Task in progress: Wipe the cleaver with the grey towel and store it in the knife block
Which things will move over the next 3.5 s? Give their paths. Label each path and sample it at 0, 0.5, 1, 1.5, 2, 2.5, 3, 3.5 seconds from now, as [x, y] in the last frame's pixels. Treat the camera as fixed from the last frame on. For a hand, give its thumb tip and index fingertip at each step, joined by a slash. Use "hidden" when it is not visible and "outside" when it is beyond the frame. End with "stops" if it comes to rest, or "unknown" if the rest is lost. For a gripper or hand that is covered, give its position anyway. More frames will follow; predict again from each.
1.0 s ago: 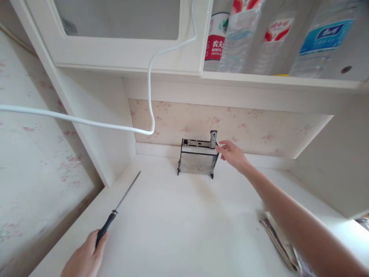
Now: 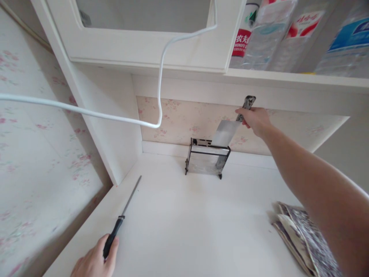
steel cleaver: [229, 129] [232, 121] [170, 227] [152, 225] [148, 219] [147, 218] [147, 216] [146, 213]
left hand: [115, 243]/[109, 238] [112, 243]/[108, 236] [109, 246]/[113, 232] [109, 246]/[114, 232] [108, 245]/[113, 233] [110, 244]/[113, 234] [110, 241]/[110, 232] [142, 219]/[143, 212]
right hand: [237, 111]/[241, 119] [239, 107]/[244, 116] [165, 260]/[159, 254] [145, 256]/[141, 251] [141, 248]/[139, 244] [145, 244]/[145, 243] [148, 244]/[149, 245] [146, 244]/[143, 245]

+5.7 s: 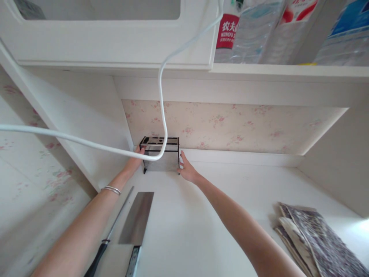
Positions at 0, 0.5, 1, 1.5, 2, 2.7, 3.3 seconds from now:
grey patterned towel: [313, 243] [313, 243] [310, 249] [248, 237] [176, 228] stops
left hand: [145, 147]/[145, 145] [159, 199]/[163, 193] outside/[240, 271] outside outside outside outside
right hand: [177, 169]/[182, 151] [267, 196]/[268, 195] [319, 248]/[322, 253] [251, 215]/[241, 201] [212, 233]/[209, 222] [229, 257]/[223, 260] [226, 254]/[220, 256]

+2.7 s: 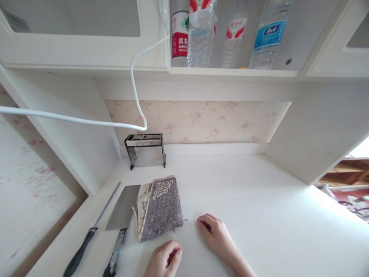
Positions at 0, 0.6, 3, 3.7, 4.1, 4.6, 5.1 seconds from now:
metal knife block: [146, 151] [146, 151] [145, 150] [173, 145] [190, 151] stops
left hand: [183, 248]/[182, 259] [183, 252]/[185, 259] [127, 140]/[130, 140] unknown
right hand: [201, 222]/[197, 226] [199, 221]/[195, 224] [152, 145]/[160, 141] [186, 146]/[187, 139] [204, 151]/[203, 144] [207, 158]/[210, 152] [234, 215]/[229, 217]

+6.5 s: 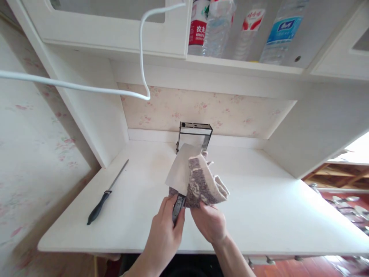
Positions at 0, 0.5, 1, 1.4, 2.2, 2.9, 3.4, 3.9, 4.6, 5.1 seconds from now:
steel cleaver: [181, 178] [191, 179] [196, 178] [187, 195] [192, 170] [187, 195] [186, 198] [199, 167] [190, 181] [169, 172]
grey patterned towel: [201, 183] [199, 187] [197, 189] [215, 169] [210, 171] [205, 174] [230, 158] [203, 179] [217, 157] [232, 160]
left hand: [180, 209]/[179, 198] [185, 219]/[187, 209] [179, 230]/[186, 215] [170, 230]/[178, 215] [174, 203]/[179, 205] [168, 206]/[174, 214] [167, 220]/[168, 218] [183, 199]/[183, 196] [178, 208]/[181, 203] [161, 200]/[161, 203]

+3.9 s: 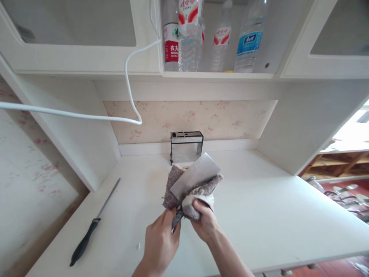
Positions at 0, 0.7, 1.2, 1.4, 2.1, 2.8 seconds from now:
steel cleaver: [190, 181] [183, 197] [158, 191] [163, 187] [178, 206] hidden
grey patterned towel: [193, 195] [207, 167] [223, 168] [208, 176] [194, 176] [240, 182]
left hand: [177, 219]/[176, 215] [173, 230]/[176, 224] [151, 225]/[152, 228] [146, 221]/[157, 222] [160, 227]/[167, 233] unknown
right hand: [193, 202]/[194, 195] [198, 167]/[201, 164] [237, 169]/[229, 165] [225, 178]/[215, 177] [189, 182]/[194, 174] [259, 178]/[245, 171]

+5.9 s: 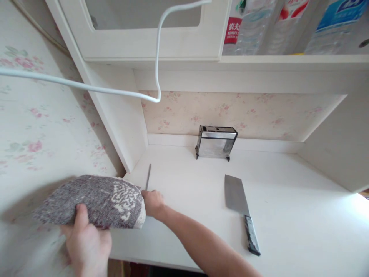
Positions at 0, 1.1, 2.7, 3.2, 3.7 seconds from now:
black-handled honing steel: [146, 189] [203, 198] [212, 216] [221, 214] [229, 211]
grey patterned towel: [94, 202] [185, 188] [204, 191] [192, 182] [146, 181]
left hand: [90, 205]/[64, 203] [183, 187]/[199, 198] [208, 194]/[206, 187] [194, 172]/[193, 169] [141, 174]/[149, 169]
right hand: [139, 205]/[141, 200] [206, 206]/[202, 222] [211, 224]/[204, 218] unknown

